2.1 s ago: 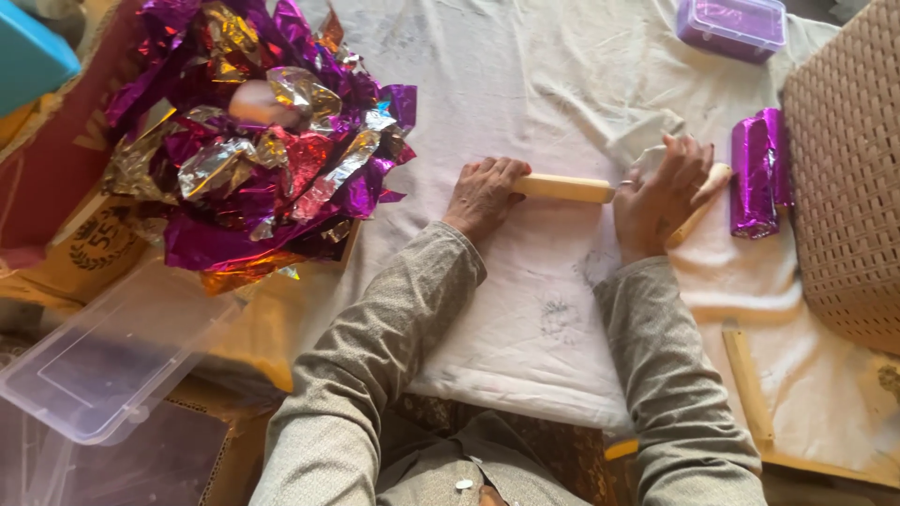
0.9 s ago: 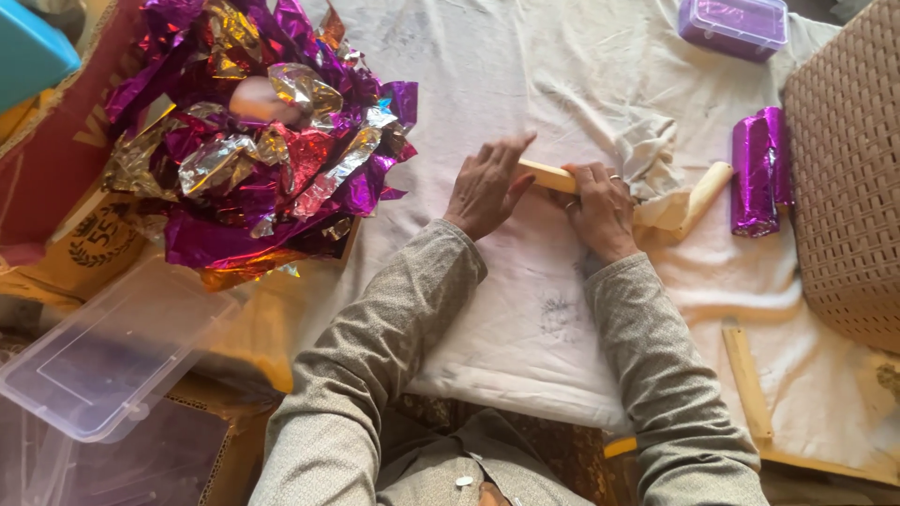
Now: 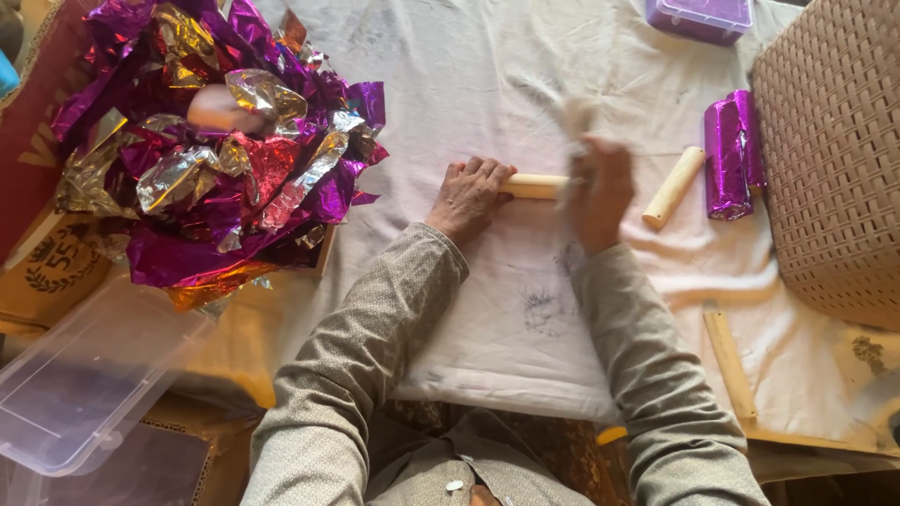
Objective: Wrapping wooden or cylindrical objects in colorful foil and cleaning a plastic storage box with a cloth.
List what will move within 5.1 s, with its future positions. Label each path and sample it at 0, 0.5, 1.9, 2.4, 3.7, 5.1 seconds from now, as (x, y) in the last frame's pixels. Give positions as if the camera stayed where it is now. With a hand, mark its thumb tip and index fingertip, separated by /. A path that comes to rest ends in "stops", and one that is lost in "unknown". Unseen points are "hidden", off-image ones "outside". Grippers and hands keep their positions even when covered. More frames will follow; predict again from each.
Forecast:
pale wooden cylinder: (534, 186) (534, 184) (534, 185) (533, 183) (537, 176) (583, 150)
crumpled white cloth: (579, 155) (579, 165) (569, 164) (576, 160) (588, 157) (657, 190)
left hand: (509, 193)/(509, 166) (514, 201)/(508, 171) (517, 202)/(511, 178) (516, 199)/(512, 172) (511, 191)/(507, 165) (514, 166)/(496, 118)
right hand: (575, 155)/(581, 139) (584, 148)/(590, 161) (580, 148)/(588, 154) (576, 153)/(593, 152) (591, 146)/(597, 151) (549, 159)/(566, 139)

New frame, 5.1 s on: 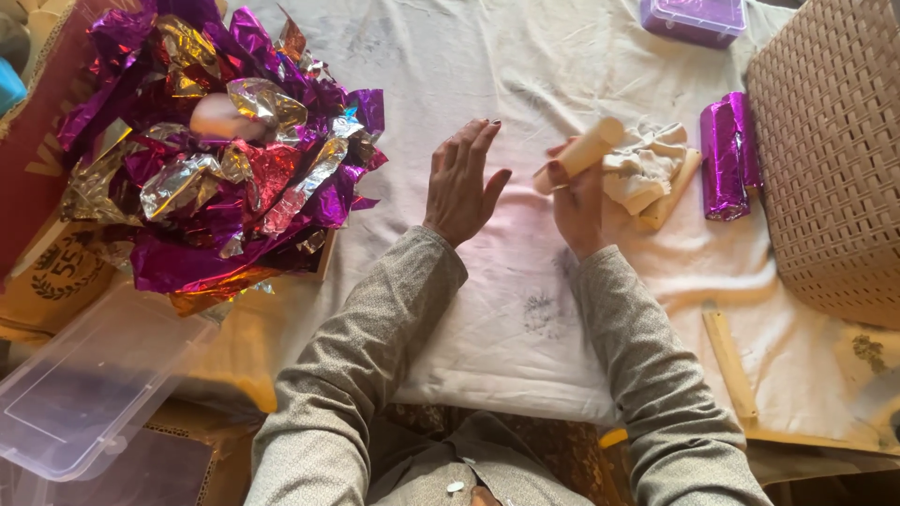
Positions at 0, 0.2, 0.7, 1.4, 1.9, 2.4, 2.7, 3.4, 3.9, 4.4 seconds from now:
pale wooden cylinder: (578, 155) (560, 150) (523, 183) (530, 188) (529, 189) (531, 195) (529, 196) (519, 193) (516, 186) (544, 189)
left hand: (511, 171)/(493, 124) (509, 169)/(491, 122) (504, 192)/(505, 163) (506, 200)/(504, 168) (486, 157)/(490, 146) (522, 200)/(515, 200) (521, 193)/(516, 184) (279, 124)/(235, 86) (283, 136)/(247, 104) (286, 140)/(250, 104)
right hand: (545, 164)/(561, 144) (535, 172)/(551, 153) (527, 196)/(531, 168) (562, 158)/(590, 130) (481, 228)/(488, 209) (474, 249)/(473, 233) (478, 238)/(482, 225) (479, 230)/(490, 220) (464, 202)/(486, 202) (259, 18)/outside

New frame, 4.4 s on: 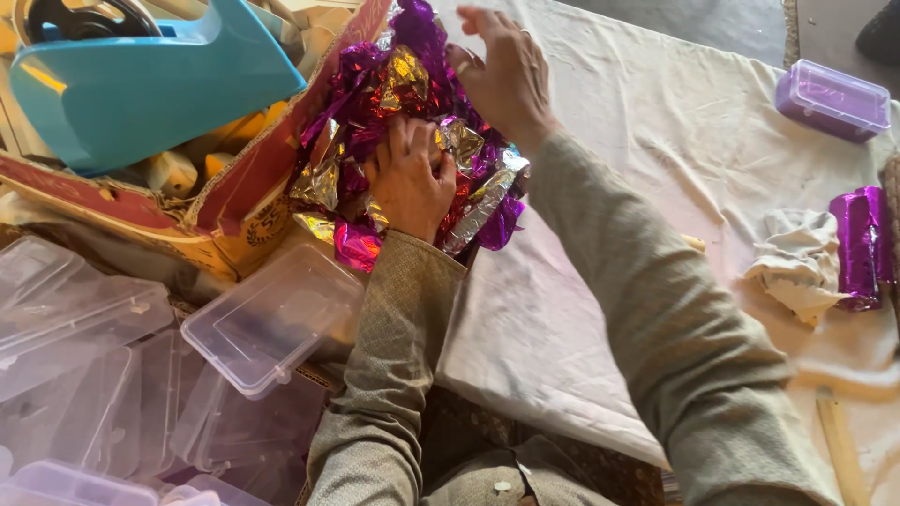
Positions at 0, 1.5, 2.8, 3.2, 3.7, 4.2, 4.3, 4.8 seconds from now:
pale wooden cylinder: (689, 243) (689, 243) hidden (642, 236) (700, 198) (681, 212) stops
purple and silver foil sheet: (419, 35) (569, 54) (625, 209) (602, 179) (617, 163) (626, 203) (633, 217) (620, 221)
left hand: (447, 158)/(428, 124) (439, 149)/(411, 115) (635, 296)/(639, 223) (586, 207)/(600, 196) (565, 184)/(589, 183) (579, 199)/(570, 163) (595, 200)/(597, 180) (642, 289)/(636, 284)
right hand: (456, 55)/(464, 23) (692, 1)/(682, 4) (696, 222)/(696, 220) (641, 244)/(663, 211) (675, 227)/(701, 216) (665, 231)/(692, 212) (661, 236)/(686, 217) (668, 239)/(692, 217)

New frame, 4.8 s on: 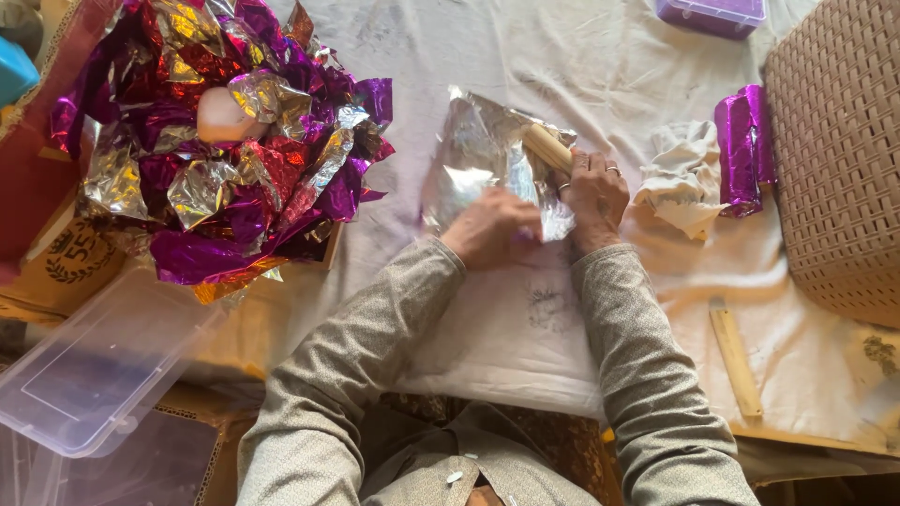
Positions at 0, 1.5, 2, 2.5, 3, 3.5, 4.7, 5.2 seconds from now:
pale wooden cylinder: (553, 152) (551, 151) (551, 152) (587, 123) (542, 152) (521, 164) (534, 174) (523, 173)
purple and silver foil sheet: (498, 166) (513, 185) (518, 186) (522, 148) (520, 148) (523, 143) (511, 161) (509, 159)
left hand: (532, 233)/(527, 228) (529, 303)/(553, 254) (516, 270)/(529, 259) (532, 226)/(540, 187) (528, 245)/(523, 223) (506, 197)/(503, 168) (504, 191)/(512, 157) (503, 195)/(512, 152)
right hand: (559, 174)/(577, 148) (549, 169)/(570, 147) (547, 170)/(572, 143) (579, 147)/(604, 124) (549, 170)/(564, 146) (532, 181)/(540, 147) (588, 208)/(574, 200) (535, 186)/(532, 158)

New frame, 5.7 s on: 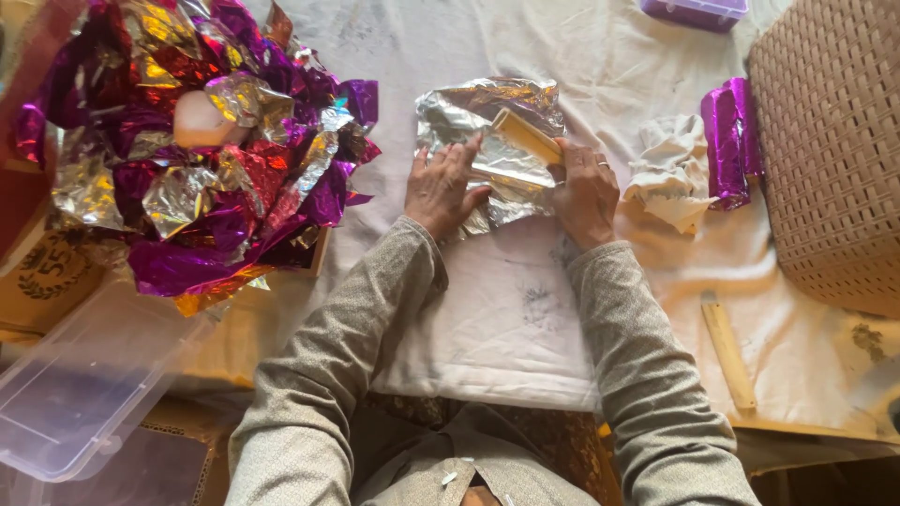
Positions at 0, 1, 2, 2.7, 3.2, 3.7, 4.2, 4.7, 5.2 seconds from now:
pale wooden cylinder: (532, 141) (501, 185) hidden hidden hidden hidden hidden hidden hidden
purple and silver foil sheet: (489, 152) (494, 133) (494, 132) (503, 134) (498, 132) (499, 142) (498, 154) stops
left hand: (490, 193)/(476, 136) (503, 221)/(490, 180) (477, 161)/(487, 154) (481, 184)/(495, 168) (477, 186)/(488, 162) (473, 184)/(489, 166) (476, 178)/(486, 168) (485, 188)/(483, 162) (484, 175)/(481, 171)
right hand: (552, 164)/(558, 136) (517, 197)/(507, 169) (521, 188)/(512, 171) (583, 157)/(584, 146) (523, 189)/(514, 165) (529, 182)/(514, 167) (533, 186)/(516, 169) (521, 191)/(523, 165) (526, 191)/(524, 169)

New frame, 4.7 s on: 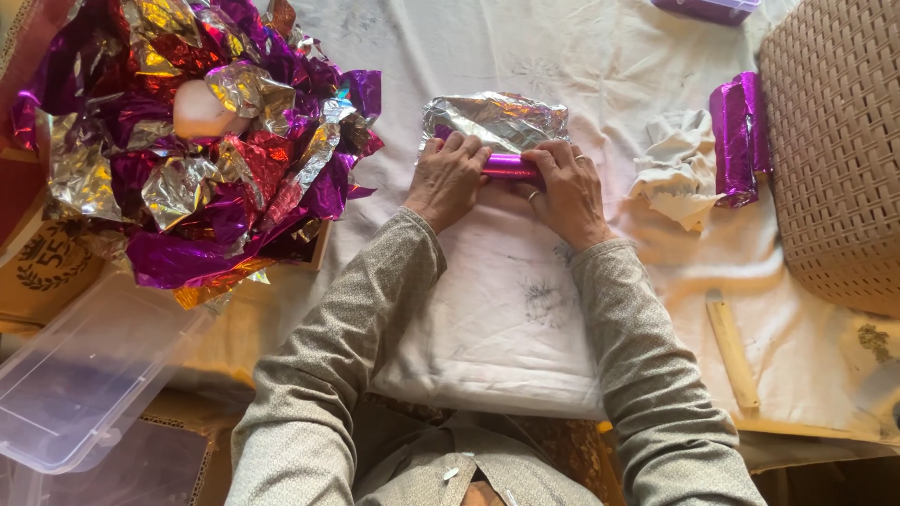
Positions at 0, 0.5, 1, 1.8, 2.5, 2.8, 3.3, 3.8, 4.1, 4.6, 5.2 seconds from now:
purple and silver foil sheet: (501, 142) (503, 149) (504, 153) (509, 165) (508, 162) (505, 169) (508, 168) (508, 136) (505, 153) (487, 139) (498, 164)
left hand: (486, 178)/(485, 151) (485, 165)/(483, 161) (493, 177)/(487, 150) (482, 169)/(483, 160) (488, 179)/(485, 147) (480, 181)/(481, 154) (486, 167)/(488, 154) (480, 154)/(470, 103) (506, 167)/(514, 137) (505, 159)/(494, 132) (467, 134)/(462, 126)
right hand: (523, 182)/(526, 155) (528, 182)/(527, 160) (531, 170)/(529, 156) (535, 174)/(537, 161) (528, 181)/(531, 154) (531, 178)/(529, 159) (518, 186)/(525, 154) (540, 161)/(527, 161) (539, 163)/(515, 168) (506, 192)/(522, 155) (534, 193)/(534, 158)

